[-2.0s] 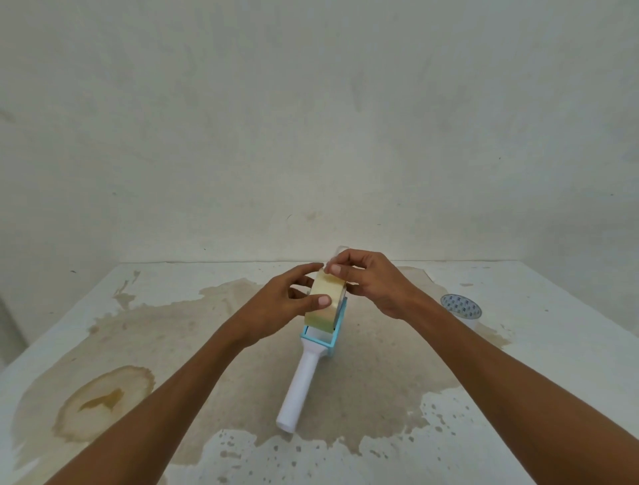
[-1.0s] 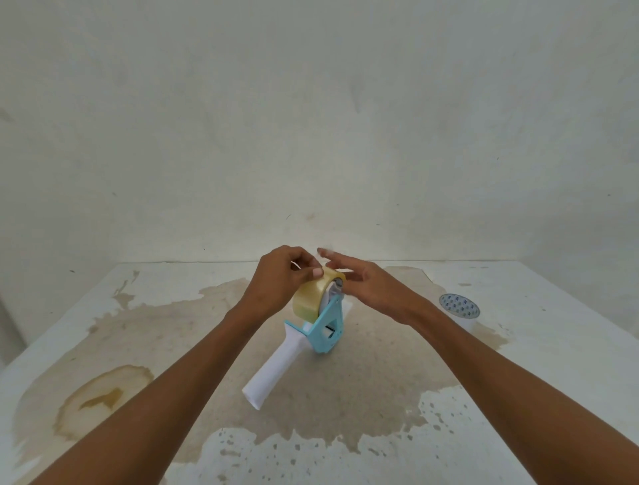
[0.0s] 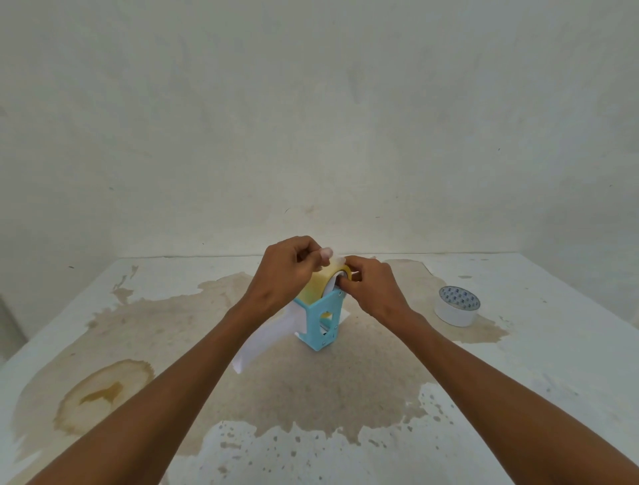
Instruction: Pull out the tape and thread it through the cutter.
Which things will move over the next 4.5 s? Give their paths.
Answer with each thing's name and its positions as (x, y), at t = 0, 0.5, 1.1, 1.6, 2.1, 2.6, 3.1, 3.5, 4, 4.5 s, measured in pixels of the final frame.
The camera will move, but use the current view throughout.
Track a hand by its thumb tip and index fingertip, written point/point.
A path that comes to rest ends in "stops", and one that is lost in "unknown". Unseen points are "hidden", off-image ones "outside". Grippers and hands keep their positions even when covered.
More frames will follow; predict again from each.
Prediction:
blue and white tape dispenser with clear tape roll: (316, 310) (319, 309) (313, 317) (320, 321) (321, 323) (313, 326) (317, 319) (316, 329) (321, 330) (325, 335)
left hand: (328, 249)/(322, 263) (327, 242)/(324, 252) (329, 255)/(331, 245) (333, 254)/(331, 247) (334, 249)/(329, 241) (333, 252)/(332, 246) (342, 253)/(340, 248) (339, 248)/(336, 240) (347, 255)/(345, 248) (333, 244)/(331, 239)
right hand: (337, 275)/(336, 264) (334, 272)/(329, 265) (332, 280)/(322, 256) (344, 278)/(326, 270) (341, 281)/(328, 250) (330, 292)/(325, 268) (336, 291)/(341, 278) (334, 289)/(334, 276) (339, 278)/(325, 278) (339, 283)/(326, 277)

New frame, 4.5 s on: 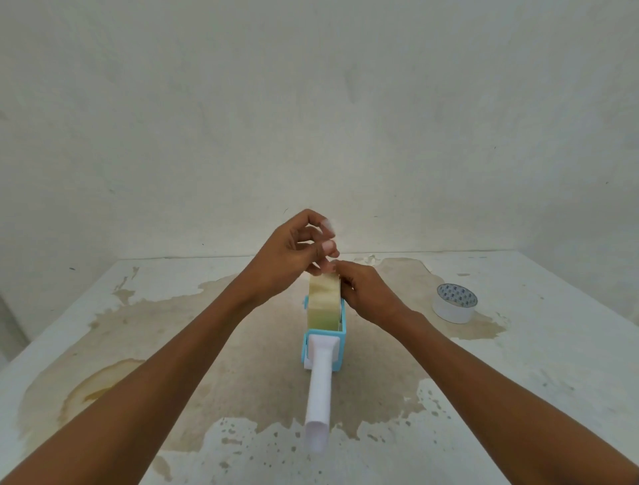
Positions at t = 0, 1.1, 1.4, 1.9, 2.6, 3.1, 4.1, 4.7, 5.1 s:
blue and white tape dispenser with clear tape roll: (323, 332) (324, 330) (332, 328) (334, 320) (346, 319) stops
left hand: (330, 242)/(328, 237) (302, 235)/(298, 234) (279, 250)/(274, 249) (274, 263)/(267, 262) (279, 276)/(270, 276) (278, 276)/(267, 264) (302, 275)/(298, 300) (299, 291)/(295, 293) (295, 309)/(301, 311)
right hand: (338, 281)/(324, 275) (310, 342)/(337, 293) (333, 350)/(345, 302) (349, 339)/(355, 300) (350, 296)/(349, 268) (358, 297)/(344, 272) (355, 297)/(349, 266) (359, 322)/(363, 273) (357, 313)/(353, 272)

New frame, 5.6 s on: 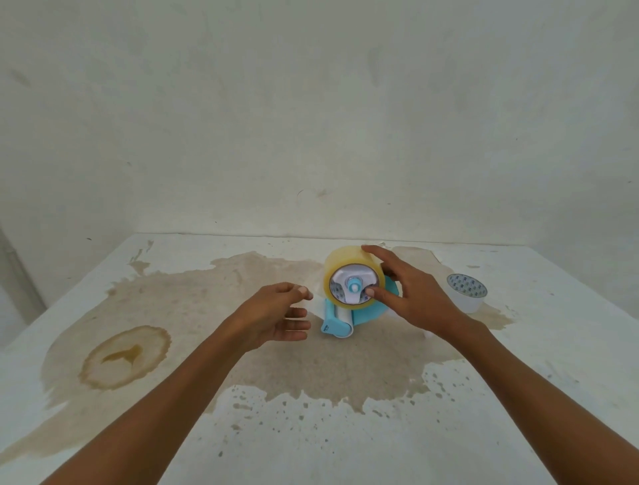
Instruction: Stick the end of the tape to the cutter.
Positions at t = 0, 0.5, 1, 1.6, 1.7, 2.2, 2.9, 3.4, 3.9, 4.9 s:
blue and white tape dispenser with clear tape roll: (358, 299) (360, 268) (384, 264) (393, 259) (390, 256) stops
left hand: (305, 292)/(311, 302) (314, 227)/(318, 234) (374, 208)/(370, 219) (372, 219)/(376, 228) (370, 225)/(370, 231) (372, 231)/(370, 233) (368, 244)/(362, 245) (368, 252)/(362, 249) (368, 260)/(365, 252) (349, 261)/(357, 259)
right hand: (365, 290)/(366, 250) (370, 261)/(382, 238) (383, 239)/(398, 214) (406, 235)/(423, 212) (405, 232)/(429, 212) (409, 224)/(422, 210) (397, 234)/(406, 210) (399, 232)/(402, 212) (395, 236)/(389, 217) (396, 250)/(384, 239)

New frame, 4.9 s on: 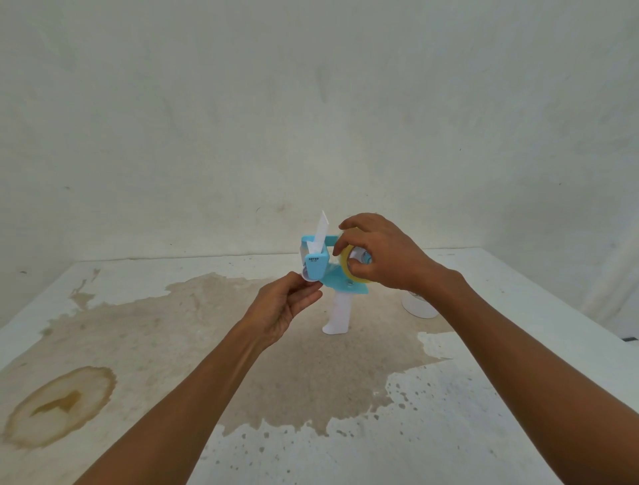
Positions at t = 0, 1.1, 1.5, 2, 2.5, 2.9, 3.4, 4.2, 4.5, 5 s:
blue and white tape dispenser with clear tape roll: (340, 270) (342, 273) (328, 268) (307, 267) (313, 267) (315, 267) (316, 268) (318, 267) (318, 267) (313, 266)
left hand: (306, 277)/(314, 275) (297, 266)/(309, 268) (273, 267)/(292, 269) (253, 268)/(254, 274) (258, 257)/(262, 266) (270, 244)/(267, 246) (277, 247)/(269, 258) (272, 248)/(267, 257) (251, 268)/(256, 266) (239, 271)/(258, 261)
right hand: (350, 264)/(338, 253) (347, 253)/(340, 245) (340, 244)/(345, 218) (322, 238)/(324, 211) (328, 240)/(342, 212) (333, 239)/(345, 218) (339, 239)/(354, 215) (309, 306)/(327, 272) (309, 306)/(328, 271) (307, 305)/(322, 267)

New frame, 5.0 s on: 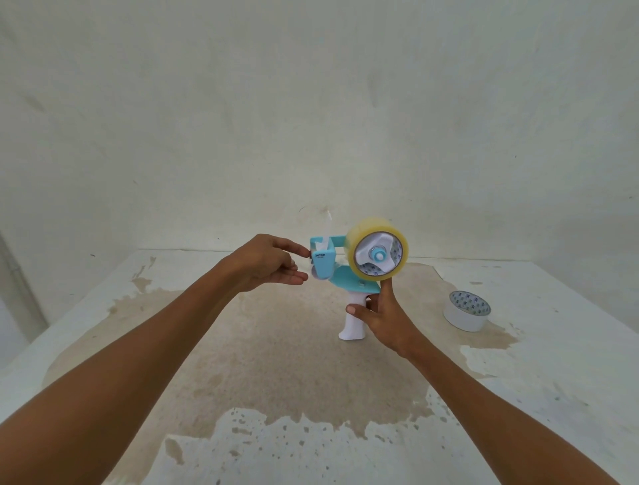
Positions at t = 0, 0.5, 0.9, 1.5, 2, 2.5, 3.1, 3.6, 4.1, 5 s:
blue and white tape dispenser with clear tape roll: (356, 269) (351, 269) (355, 269) (355, 270) (360, 270) (361, 271) (353, 273) (346, 283) (345, 315) (337, 322)
left hand: (286, 269)/(304, 260) (278, 268)/(294, 264) (279, 261)/(296, 258) (272, 252)/(296, 251) (298, 240)/(299, 232) (318, 239)/(313, 233) (307, 243)/(310, 241) (297, 274)/(301, 269) (303, 305)/(296, 304) (291, 333)/(299, 330)
right hand: (348, 307)/(365, 270) (348, 305)/(363, 272) (350, 305)/(365, 272) (349, 307)/(366, 273) (352, 308)/(369, 276) (353, 307)/(369, 278) (351, 315)/(362, 282) (357, 319)/(360, 293) (364, 326)/(362, 309) (329, 335)/(324, 317)

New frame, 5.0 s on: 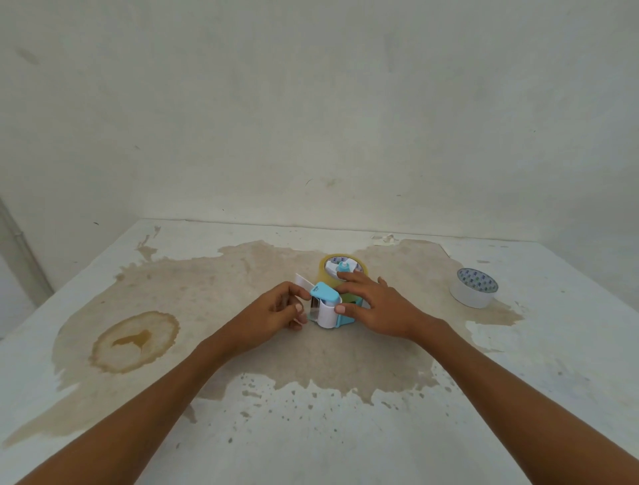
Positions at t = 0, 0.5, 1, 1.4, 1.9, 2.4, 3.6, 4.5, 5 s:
left hand: (299, 304)/(307, 300) (327, 326)/(320, 317) (319, 323)/(312, 322) (308, 328)/(300, 331) (287, 317)/(283, 305) (289, 309)/(304, 314) (303, 300)/(303, 301) (304, 299)/(304, 301) (303, 302)/(313, 302)
right hand: (337, 307)/(332, 289) (336, 307)/(333, 293) (350, 313)/(349, 269) (357, 311)/(366, 309) (355, 312)/(365, 309) (352, 315)/(360, 308) (345, 313)/(344, 297) (327, 310)/(349, 313) (326, 307)/(344, 312)

